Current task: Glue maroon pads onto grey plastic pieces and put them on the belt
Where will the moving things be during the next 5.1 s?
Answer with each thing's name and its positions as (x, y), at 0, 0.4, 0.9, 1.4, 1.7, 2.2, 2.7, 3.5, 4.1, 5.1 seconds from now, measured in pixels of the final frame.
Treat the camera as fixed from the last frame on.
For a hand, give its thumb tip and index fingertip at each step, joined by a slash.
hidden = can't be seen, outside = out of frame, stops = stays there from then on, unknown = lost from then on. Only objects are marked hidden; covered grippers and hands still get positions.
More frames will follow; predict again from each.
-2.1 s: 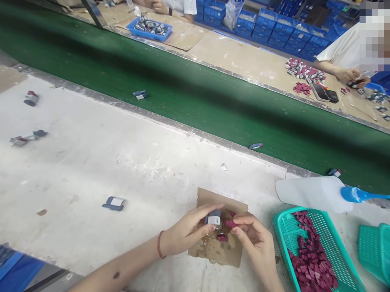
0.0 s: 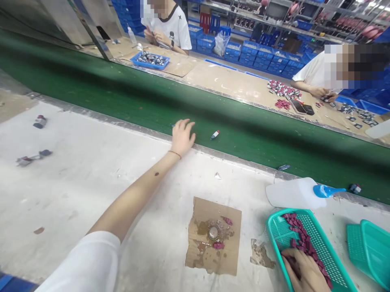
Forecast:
grey plastic piece: (172, 124) (181, 127) (207, 196) (203, 212) (202, 213) (204, 219) (206, 224) (211, 233) (220, 149) (220, 149)
maroon pad: hidden hidden (252, 233) (213, 233) (215, 230) (223, 229) (217, 228) (219, 236) (217, 145) (217, 145)
left hand: (195, 135)/(196, 125) (185, 127)/(185, 130) (213, 203)/(210, 202) (209, 218)/(206, 212) (207, 218)/(204, 211) (209, 225)/(207, 221) (210, 228)/(211, 224) (212, 237)/(219, 231) (210, 156)/(210, 149) (123, 214)/(121, 207)
right hand: (279, 257)/(279, 257) (287, 252)/(284, 250) (257, 228)/(252, 229) (216, 230)/(213, 243) (217, 229)/(215, 243) (227, 224)/(225, 230) (221, 224)/(220, 228) (224, 232)/(221, 238) (274, 234)/(267, 232) (218, 225)/(220, 229)

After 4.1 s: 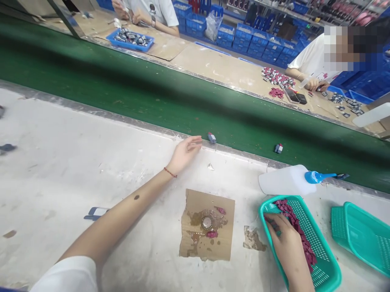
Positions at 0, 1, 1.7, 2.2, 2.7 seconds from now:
grey plastic piece: (96, 213) (93, 214) (186, 203) (195, 214) (193, 217)
maroon pad: hidden (211, 214) (206, 220) (211, 217) (206, 217)
left hand: (202, 146)/(202, 139) (108, 210)/(106, 203) (191, 205)/(193, 203) (198, 217)/(205, 211) (198, 219)/(200, 220)
right hand: (266, 220)/(260, 218) (211, 215)/(214, 218) (209, 219)/(208, 233) (215, 215)/(215, 218) (212, 218)/(210, 222)

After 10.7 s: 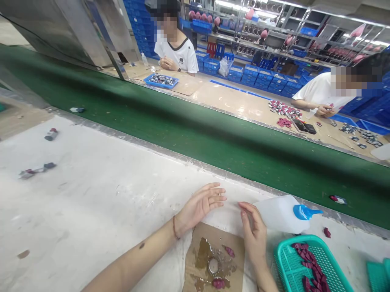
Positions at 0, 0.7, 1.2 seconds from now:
left hand: (215, 189)/(219, 186) (198, 185)/(206, 182) (201, 184)/(209, 183)
right hand: (242, 212)/(237, 206) (213, 204)/(212, 205) (215, 203)/(214, 206)

